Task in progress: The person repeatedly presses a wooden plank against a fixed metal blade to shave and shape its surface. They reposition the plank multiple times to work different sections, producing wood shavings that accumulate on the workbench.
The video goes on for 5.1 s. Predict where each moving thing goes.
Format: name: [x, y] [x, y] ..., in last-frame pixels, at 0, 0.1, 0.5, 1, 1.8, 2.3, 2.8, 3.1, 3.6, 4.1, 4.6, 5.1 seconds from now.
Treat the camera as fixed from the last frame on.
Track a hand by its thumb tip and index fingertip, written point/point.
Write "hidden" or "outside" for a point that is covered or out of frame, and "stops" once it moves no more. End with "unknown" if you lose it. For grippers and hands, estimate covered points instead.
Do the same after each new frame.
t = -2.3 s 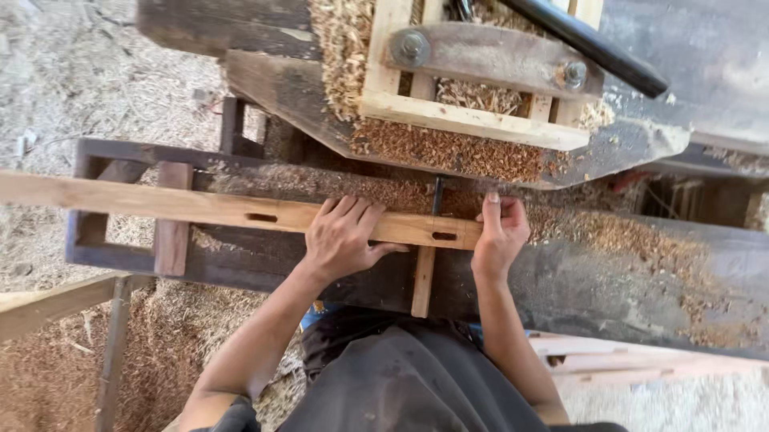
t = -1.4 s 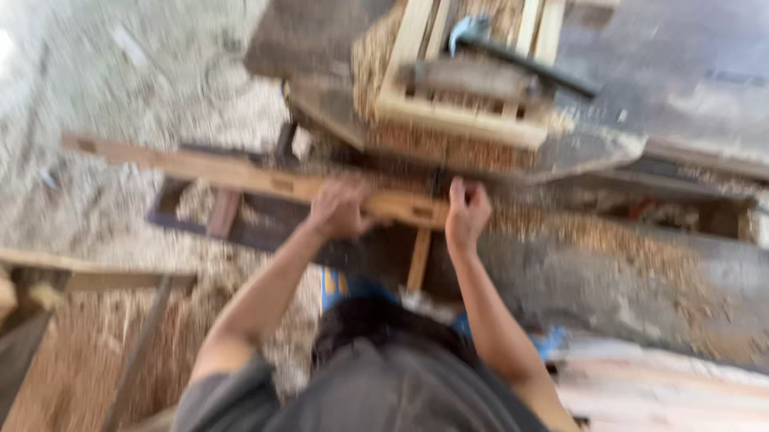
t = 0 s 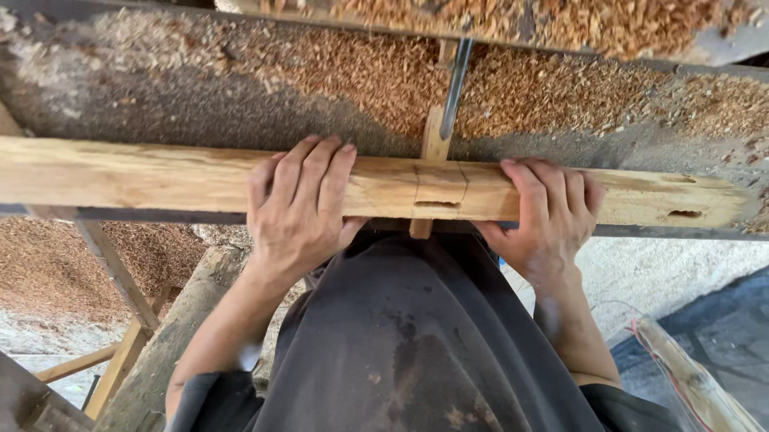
long wooden plank with slots: [367, 187] [371, 183] [359, 164] [363, 164] [365, 144] [359, 135] [368, 164] [372, 164] [372, 162] [370, 155] [371, 171] [376, 173]
left hand: [359, 197]/[343, 147] [352, 182]/[339, 142] [328, 165]/[322, 132] [327, 154]/[325, 130] [322, 139]/[324, 107] [337, 132]/[323, 101] [343, 156]/[335, 129] [361, 168]/[336, 133] [365, 166]/[333, 130] [341, 145]/[332, 118] [364, 165]/[337, 136] [344, 163]/[342, 138]
right hand: [468, 198]/[510, 164] [469, 187]/[507, 160] [468, 169]/[496, 148] [470, 171]/[500, 148] [476, 152]/[508, 125] [467, 151]/[505, 116] [480, 166]/[506, 143] [479, 164]/[509, 148] [482, 169]/[511, 142] [479, 158]/[516, 131] [477, 180]/[509, 146] [485, 174]/[516, 153]

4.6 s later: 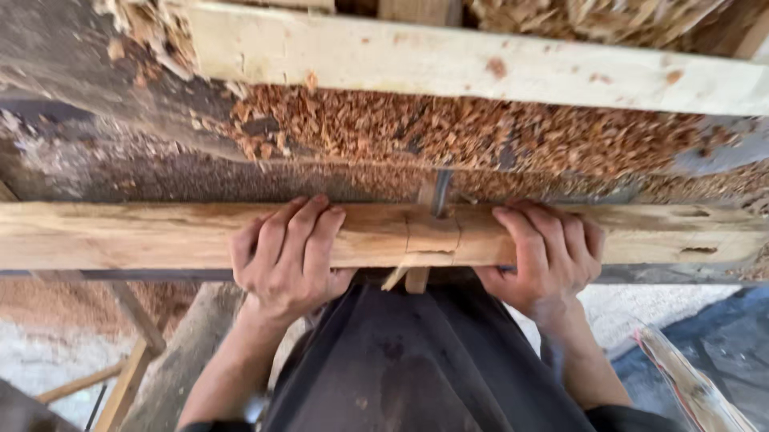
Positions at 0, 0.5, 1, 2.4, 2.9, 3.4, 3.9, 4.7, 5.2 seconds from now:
long wooden plank with slots: [365, 236] [370, 237] [372, 232] [376, 242] [381, 241] [381, 237] [382, 227] [387, 247] [390, 244]
left hand: [357, 233]/[331, 205] [338, 232]/[336, 206] [340, 232]/[338, 203] [344, 241]/[345, 214] [346, 240]/[347, 211] [347, 229]/[347, 206] [341, 216]/[345, 192] [354, 245]/[353, 219] [358, 242]/[356, 214]
right hand: [471, 239]/[501, 209] [478, 232]/[509, 213] [479, 235]/[511, 211] [484, 254]/[517, 216] [485, 242]/[518, 216] [487, 239]/[519, 213] [498, 217]/[524, 198] [500, 235]/[526, 215] [497, 240]/[530, 216]

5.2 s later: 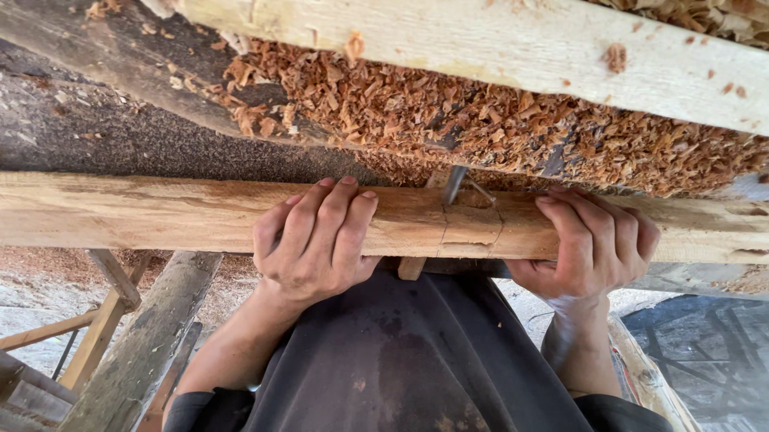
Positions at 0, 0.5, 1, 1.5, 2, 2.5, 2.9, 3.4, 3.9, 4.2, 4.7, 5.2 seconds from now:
long wooden plank with slots: [394, 222] [394, 215] [396, 204] [389, 205] [358, 206] [384, 177] [346, 168] [408, 235] [552, 312] [648, 384] [677, 385] [637, 344]
left hand: [361, 217]/[362, 187] [358, 206]/[364, 180] [362, 190]/[362, 161] [353, 198]/[353, 168] [316, 193]/[308, 162] [369, 180]/[362, 136] [351, 212]/[306, 148] [326, 294]/[259, 234] [189, 222]/[130, 197] [378, 270]/[337, 257] [384, 297]/[373, 274] [370, 252]/[375, 242]
right hand: [507, 228]/[545, 207] [510, 221]/[547, 199] [512, 212]/[547, 193] [496, 225]/[552, 181] [469, 209]/[512, 186] [492, 216]/[551, 177] [447, 203]/[520, 174] [522, 248]/[592, 207] [515, 305]/[588, 284] [446, 303]/[504, 286] [435, 276]/[495, 242] [422, 270]/[483, 227]

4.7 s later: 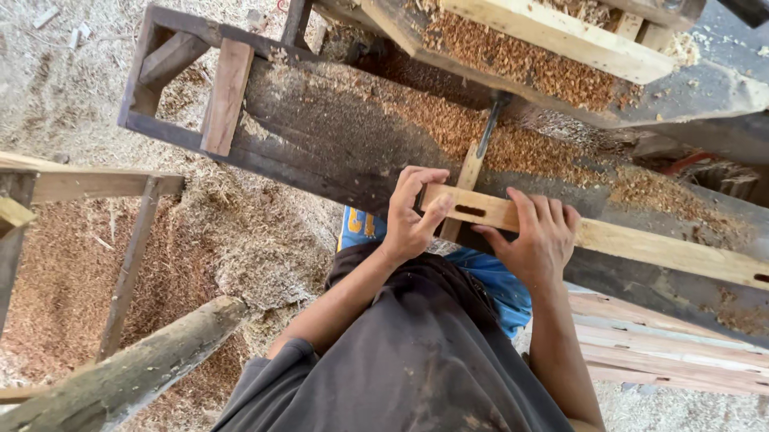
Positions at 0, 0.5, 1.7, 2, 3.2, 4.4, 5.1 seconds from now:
long wooden plank with slots: [643, 246] [608, 225] [651, 244] [607, 211] [596, 164] [608, 154] [607, 169]
left hand: [445, 196]/[443, 174] [440, 170]/[444, 164] [430, 172]/[435, 166] [408, 173]/[428, 177] [424, 132]/[438, 145] [427, 124]/[438, 135] [429, 147]/[439, 155]
right hand: [471, 227]/[511, 191] [463, 221]/[502, 186] [486, 226]/[522, 191] [481, 236]/[518, 210] [488, 218]/[530, 198] [495, 198]/[538, 178] [501, 219]/[538, 201]

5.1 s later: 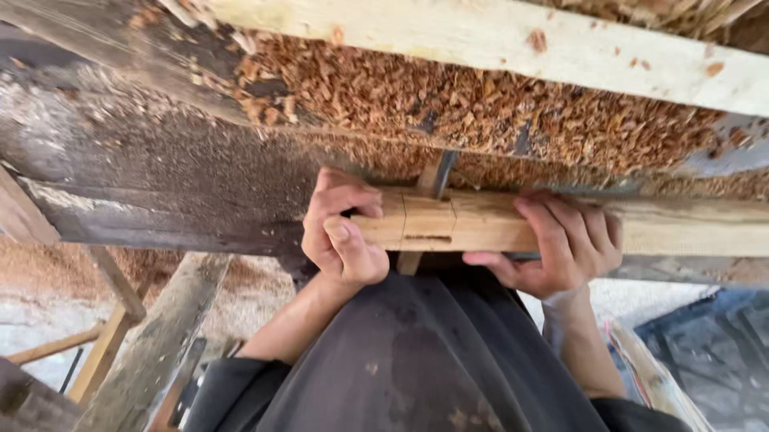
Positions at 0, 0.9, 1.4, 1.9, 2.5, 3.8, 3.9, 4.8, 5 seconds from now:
long wooden plank with slots: [637, 228] [641, 211] [656, 214] [645, 232] [646, 220] [645, 234] [646, 228] [643, 221] [649, 218]
left hand: [335, 225]/[363, 196] [340, 212]/[370, 184] [341, 192]/[369, 171] [351, 223]/[375, 203] [358, 216]/[379, 194] [368, 216]/[385, 206] [368, 219]/[384, 205] [372, 206]/[390, 194] [372, 200]/[390, 188]
right hand: [468, 251]/[523, 207] [469, 248]/[528, 199] [474, 235]/[534, 183] [474, 252]/[531, 205] [474, 250]/[534, 204] [479, 252]/[539, 209] [479, 251]/[538, 207] [482, 248]/[543, 202] [480, 243]/[544, 196]

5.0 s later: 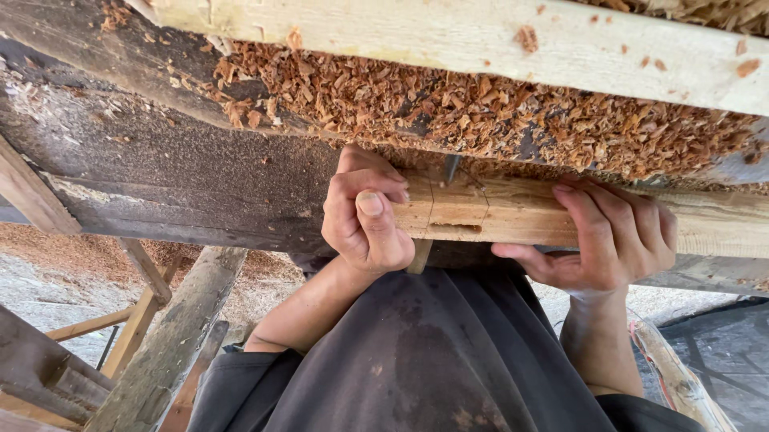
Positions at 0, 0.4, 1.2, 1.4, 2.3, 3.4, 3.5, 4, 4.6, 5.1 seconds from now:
long wooden plank with slots: [679, 223] [687, 215] [679, 233] [682, 235] [683, 234] [701, 231] [703, 240] [685, 274] [686, 275] [676, 283]
left hand: [372, 198]/[393, 185] [366, 186]/[385, 175] [379, 207]/[397, 194] [385, 205]/[403, 192] [387, 210]/[405, 194] [375, 186]/[394, 176] [374, 182]/[397, 172] [359, 177]/[382, 154] [354, 168]/[368, 147] [354, 171]/[356, 136]
right hand: [491, 242]/[563, 193] [497, 235]/[570, 187] [497, 250]/[562, 206] [497, 250]/[563, 207] [498, 249]/[567, 204] [501, 235]/[574, 184] [502, 234]/[573, 186] [487, 239]/[555, 187] [484, 237]/[546, 184] [483, 242]/[542, 184]

